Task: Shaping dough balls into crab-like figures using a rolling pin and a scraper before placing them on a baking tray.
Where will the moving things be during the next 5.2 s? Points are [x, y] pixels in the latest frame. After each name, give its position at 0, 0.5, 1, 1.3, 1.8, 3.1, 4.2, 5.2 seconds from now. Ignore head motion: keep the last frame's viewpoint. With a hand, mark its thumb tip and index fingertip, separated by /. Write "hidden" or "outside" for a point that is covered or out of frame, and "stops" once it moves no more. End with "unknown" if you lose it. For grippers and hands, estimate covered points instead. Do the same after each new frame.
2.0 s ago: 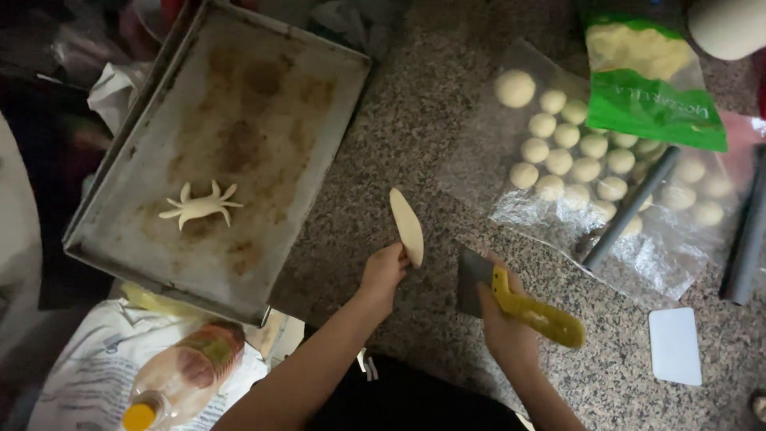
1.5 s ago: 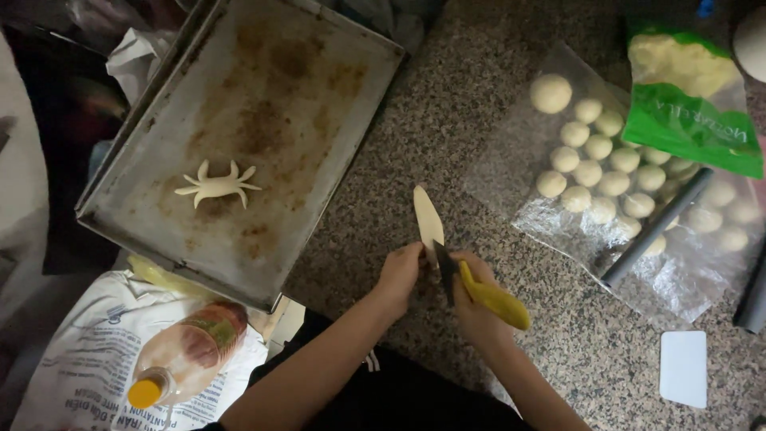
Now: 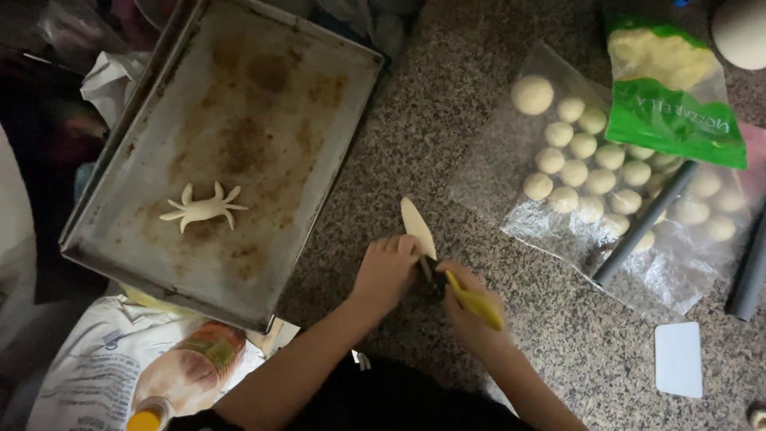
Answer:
yellow-handled metal scraper: [462, 295] [482, 307] [465, 285] [499, 306] [513, 370] [522, 325] [505, 348] [541, 337]
dough piece cut into a crab: [419, 231] [418, 233] [419, 231] [420, 240] [413, 258] [444, 269] [442, 269] [447, 273]
left hand: [415, 259]/[411, 249] [402, 255]/[429, 249] [403, 250]/[430, 248] [404, 243]/[427, 234] [412, 279]/[407, 253] [464, 298]/[456, 300] [452, 297]/[445, 298] [436, 306]/[436, 302]
right hand: [451, 288]/[440, 270] [464, 291]/[453, 277] [451, 275]/[440, 257] [479, 286]/[478, 306] [484, 348]/[482, 331] [507, 322]/[490, 291] [482, 335]/[475, 315] [541, 356]/[539, 303]

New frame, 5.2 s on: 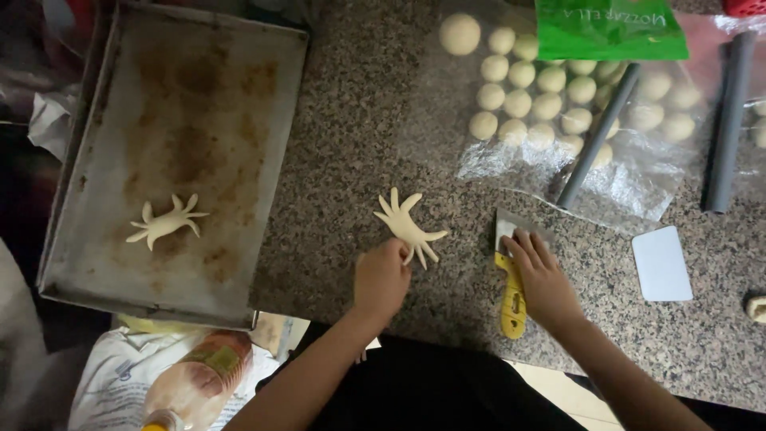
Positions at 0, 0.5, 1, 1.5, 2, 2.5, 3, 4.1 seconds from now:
dough piece cut into a crab: [406, 229] [414, 221] [407, 223] [190, 159] [188, 122] [217, 127] [213, 124] [196, 121]
left hand: [401, 263]/[401, 259] [416, 214]/[396, 194] [411, 221]/[397, 216] [175, 155]/[174, 168] [165, 124]/[173, 126] [196, 144]/[200, 157] [194, 122]/[194, 130] [222, 156]/[225, 164]
right hand: [520, 290]/[506, 239] [454, 249]/[444, 235] [428, 244]/[429, 245] [200, 161]/[208, 139] [200, 118]/[207, 102] [224, 107]/[223, 97] [223, 104]/[200, 92] [212, 111]/[234, 93]

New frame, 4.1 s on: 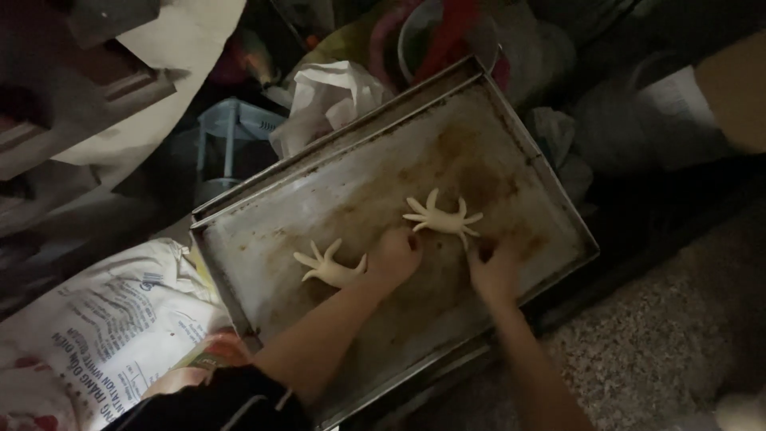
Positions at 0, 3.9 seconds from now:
metal baking tray: [397, 242] outside
crab-shaped dough figure: [334, 273] outside
left hand: [420, 245]/[413, 250] outside
right hand: [472, 239]/[496, 233] outside

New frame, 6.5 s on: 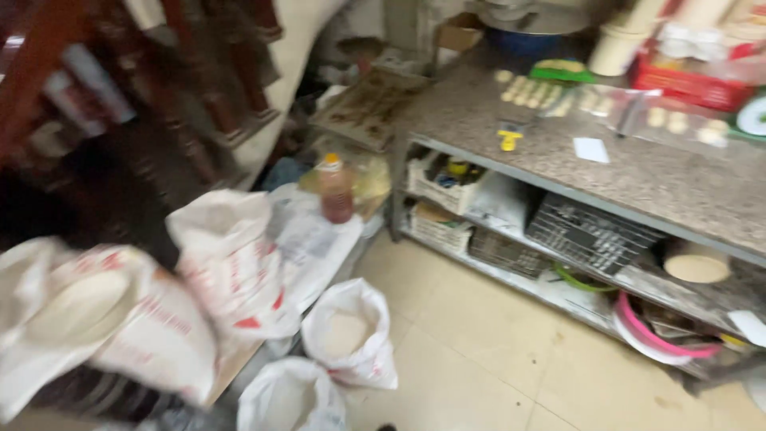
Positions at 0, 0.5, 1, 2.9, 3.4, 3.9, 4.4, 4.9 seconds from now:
yellow-handled metal scraper: [511, 134] [511, 134] [511, 134] [498, 83] [517, 115] [540, 156] [557, 153] [557, 150]
large dough ball: [503, 77] [503, 77] [503, 77] [502, 88] [471, 89] [461, 124] [468, 120] [476, 117]

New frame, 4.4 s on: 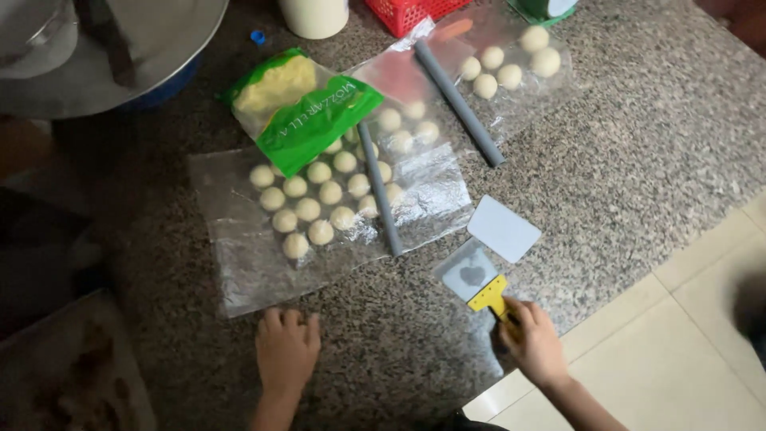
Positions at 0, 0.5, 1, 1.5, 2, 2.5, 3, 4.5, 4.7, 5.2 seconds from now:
yellow-handled metal scraper: [485, 292] [488, 296] [491, 297] [495, 280] stops
large dough ball: [303, 356] [311, 344] [354, 361] [352, 352] [358, 365] [361, 365] [361, 360] [381, 361] [364, 367] [381, 352]
thin gray rolling pin: [379, 189] [379, 189] [379, 189] [379, 189] [392, 209] [418, 288] [411, 297] [433, 306] [434, 300] [424, 295]
left hand: [315, 320]/[300, 326] [329, 331]/[308, 349] [380, 343]/[348, 319] [377, 335]/[342, 305] [377, 379]/[338, 359] [380, 365]/[343, 351] [389, 357]/[355, 358] [411, 361]/[380, 314] [432, 354]/[415, 310] [404, 359]/[384, 315]
right hand: [500, 329]/[506, 300] [498, 319]/[503, 293] [452, 303]/[454, 277] [432, 260]/[439, 236] [409, 265]/[415, 259] [456, 348]/[454, 331] [454, 354]/[446, 332] [472, 365]/[467, 347] [468, 358]/[468, 346] [460, 348]/[462, 351]

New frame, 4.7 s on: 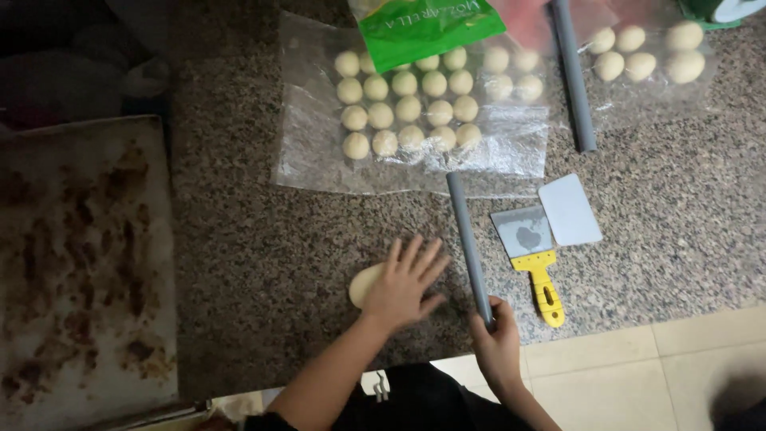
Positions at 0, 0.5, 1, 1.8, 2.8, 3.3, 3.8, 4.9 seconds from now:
large dough ball: [373, 285] [394, 279] [384, 281] stops
thin gray rolling pin: [470, 250] [464, 240] [417, 248] [374, 272] [369, 248] [369, 258] [369, 260] [369, 244]
left hand: [446, 298]/[447, 252] [418, 291]/[415, 244] [356, 284]/[328, 246] [334, 265]/[320, 219] [332, 249]/[324, 198] [330, 237]/[325, 200] [324, 246]/[313, 211] [329, 223]/[305, 186]
right hand: [476, 318]/[480, 308] [476, 304]/[474, 308] [450, 290]/[453, 271] [414, 245]/[415, 229] [409, 222]/[408, 183] [397, 221]/[408, 184] [402, 230]/[406, 195] [397, 202]/[406, 170]

